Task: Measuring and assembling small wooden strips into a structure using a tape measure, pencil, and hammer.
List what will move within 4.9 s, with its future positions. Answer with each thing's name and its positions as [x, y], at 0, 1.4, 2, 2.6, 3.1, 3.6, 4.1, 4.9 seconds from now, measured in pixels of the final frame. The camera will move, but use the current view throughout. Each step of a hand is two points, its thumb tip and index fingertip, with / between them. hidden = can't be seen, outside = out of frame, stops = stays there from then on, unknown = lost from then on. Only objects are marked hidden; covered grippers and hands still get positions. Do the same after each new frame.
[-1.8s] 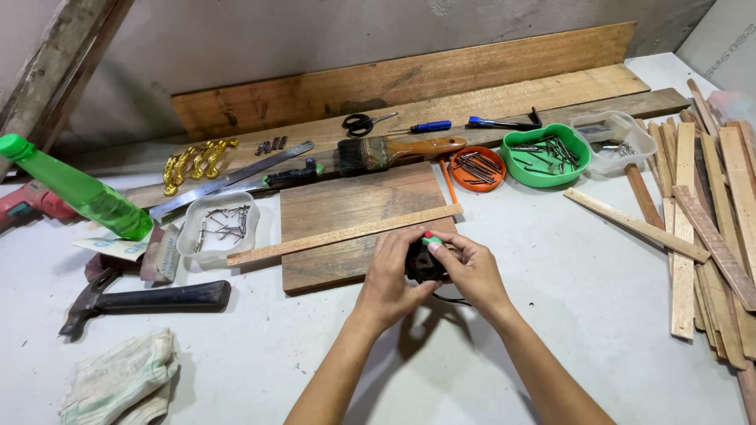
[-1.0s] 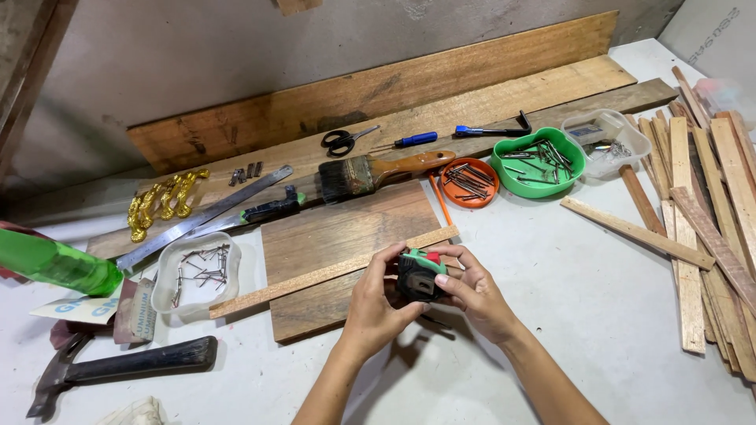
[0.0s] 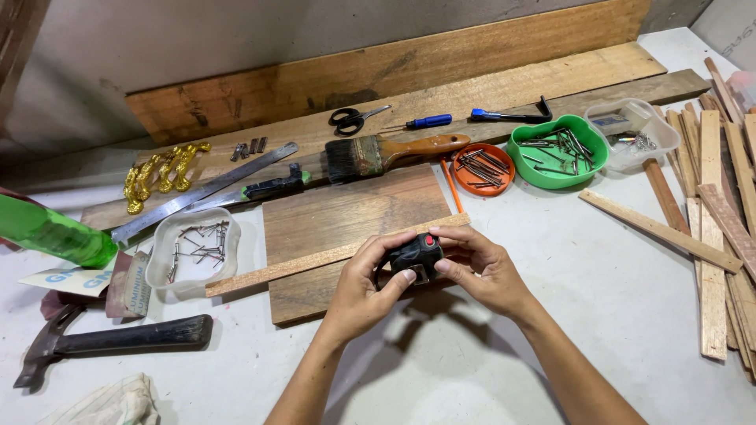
black and green tape measure: [415, 257] [388, 253] [403, 238] [400, 241] [406, 237] [414, 234] stops
left hand: [410, 276]/[412, 235] [405, 265]/[399, 239] [423, 256]/[408, 232] [413, 257]/[406, 230] [421, 254]/[411, 229] [429, 252]/[416, 229] stops
right hand: [441, 268]/[433, 233] [458, 229]/[452, 238] [456, 219]/[453, 224] [436, 227]/[446, 225] [463, 217]/[466, 219] [463, 216]/[462, 218] [456, 218]/[452, 218] [462, 209]/[463, 203]

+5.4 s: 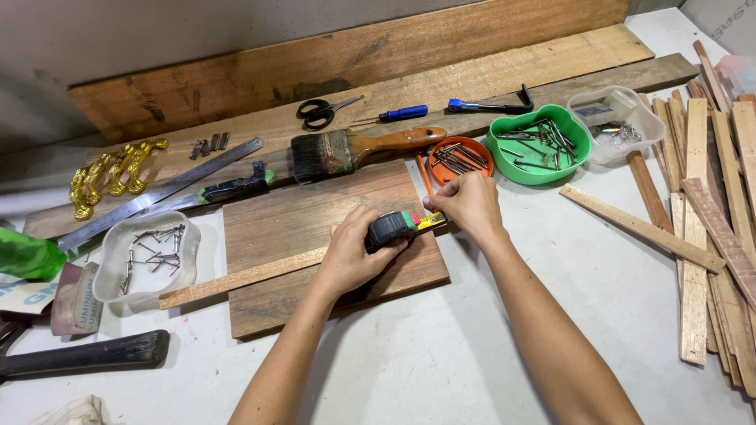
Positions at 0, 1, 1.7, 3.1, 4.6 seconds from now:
black and green tape measure: [389, 229] [390, 229] [365, 236] [328, 247] [285, 269]
orange pencil: [425, 181] [397, 186] [392, 198] [353, 224] [309, 268]
left hand: [404, 247]/[392, 223] [400, 244]/[386, 220] [378, 251]/[364, 228] [342, 263]/[332, 239] [291, 283]/[302, 243]
right hand: [428, 201]/[440, 198] [419, 213]/[422, 209] [416, 223]/[419, 217] [378, 248]/[384, 246] [351, 278]/[342, 248]

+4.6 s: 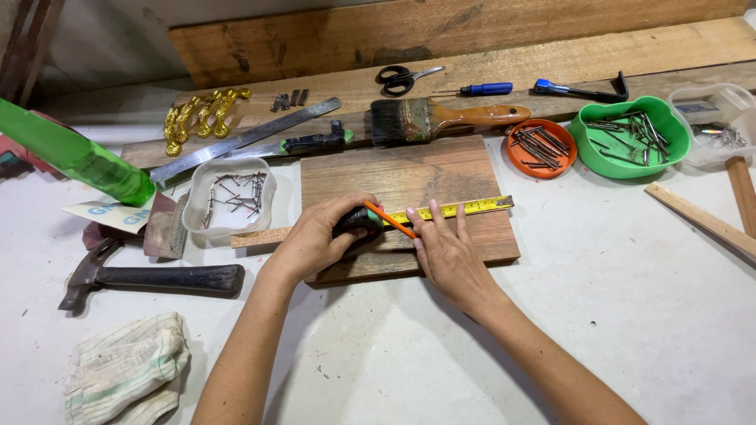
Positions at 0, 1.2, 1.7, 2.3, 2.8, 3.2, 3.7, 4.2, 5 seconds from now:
black and green tape measure: [359, 221] [350, 225] [352, 221] [352, 221] [351, 214] [347, 214] [350, 217] [344, 216] [344, 216]
orange pencil: [391, 221] [375, 220] [356, 212] [331, 182] [337, 211] [331, 208] [339, 203] [337, 148] [350, 172]
left hand: [358, 237]/[375, 199] [370, 242]/[364, 206] [352, 198]/[360, 208] [337, 174]/[330, 174] [371, 223]/[355, 202] [363, 220]/[344, 199] [360, 220]/[351, 196] [359, 158]/[370, 157] [374, 198]/[365, 191]
right hand: [414, 243]/[410, 211] [408, 245]/[405, 219] [385, 256]/[384, 213] [365, 265]/[381, 218] [362, 269]/[379, 218] [358, 273]/[373, 217] [349, 276]/[375, 213] [351, 269]/[375, 210] [351, 268]/[374, 209]

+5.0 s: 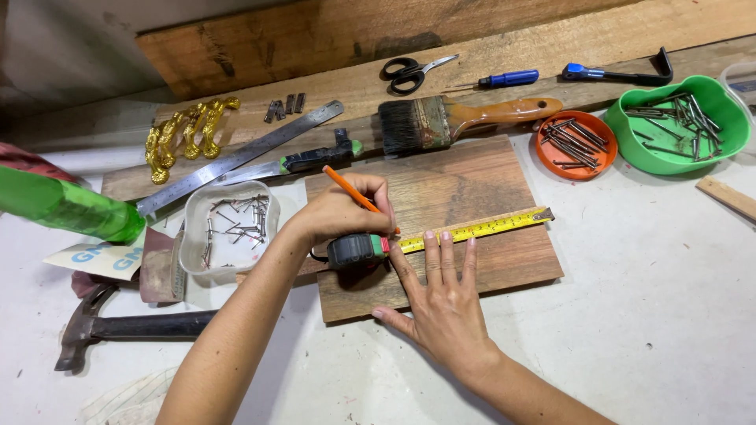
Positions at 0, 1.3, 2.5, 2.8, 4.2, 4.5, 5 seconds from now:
orange pencil: [360, 199] [370, 183] [379, 187] stops
left hand: [392, 228]/[380, 220] [391, 216]/[381, 198] [398, 219]/[388, 209] stops

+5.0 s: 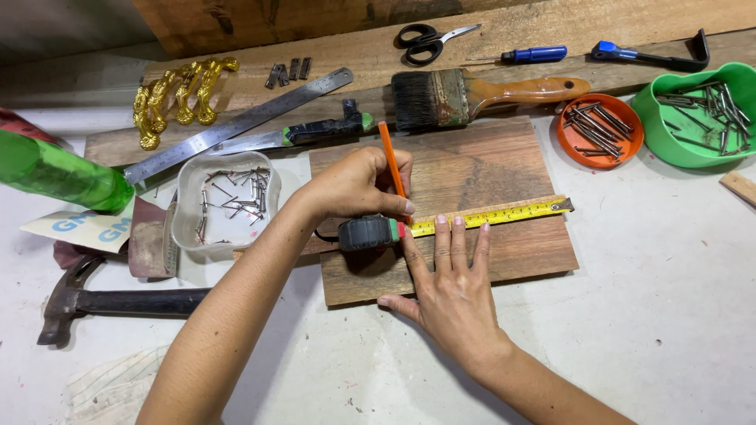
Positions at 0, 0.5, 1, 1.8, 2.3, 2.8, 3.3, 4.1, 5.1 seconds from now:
black and green tape measure: [369, 233] [369, 233] [369, 233] [369, 233] [369, 233] [370, 241] [385, 241] [441, 235] [632, 204]
orange pencil: [396, 171] [397, 171] [397, 170] [393, 169] [391, 166] [345, 250] [358, 250] [409, 248] [615, 217]
left hand: [411, 213]/[398, 196] [413, 213]/[398, 196] [413, 212]/[396, 191] [413, 205]/[396, 190] [411, 198]/[393, 186] [389, 268]/[385, 224] [402, 274]/[400, 235] [466, 270]/[462, 231] [645, 257]/[671, 178]
right hand: [380, 302]/[407, 230] [380, 303]/[408, 231] [381, 302]/[407, 227] [383, 299]/[408, 225] [384, 299]/[409, 227] [384, 302]/[408, 227] [452, 254]/[429, 234] [491, 249]/[486, 237] [668, 231]/[684, 190]

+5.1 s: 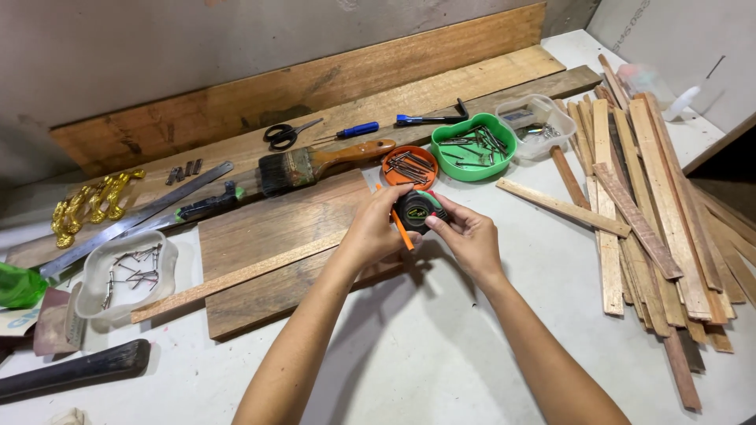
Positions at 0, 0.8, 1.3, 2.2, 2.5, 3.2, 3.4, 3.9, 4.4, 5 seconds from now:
black and green tape measure: [417, 211] [457, 210] stops
orange pencil: [396, 218] [444, 211] [415, 209] [404, 209] stops
thin light wooden strip: [262, 268] [262, 268] [262, 268] [271, 265] [274, 265] [272, 282] [277, 294] [284, 293] [293, 292] [281, 299]
dark rectangular wooden board: [293, 251] [293, 251] [293, 251] [293, 251] [298, 248] [299, 269] [304, 292] [302, 299] stops
left hand: [420, 239]/[410, 186] [468, 219]/[450, 192] [412, 217]/[411, 189] [332, 242]/[332, 225] [268, 296]/[239, 277] [264, 332]/[217, 316] [272, 361]/[227, 348] [252, 322]/[257, 292] [259, 319]/[267, 304] [237, 331]/[236, 307]
right hand: [429, 220]/[435, 194] [471, 203]/[479, 187] [443, 201]/[442, 187] [352, 252]/[345, 223] [320, 283]/[333, 233] [337, 310]/[371, 233] [346, 337]/[378, 257] [333, 313]/[326, 285] [337, 287]/[317, 276] [284, 315]/[265, 291]

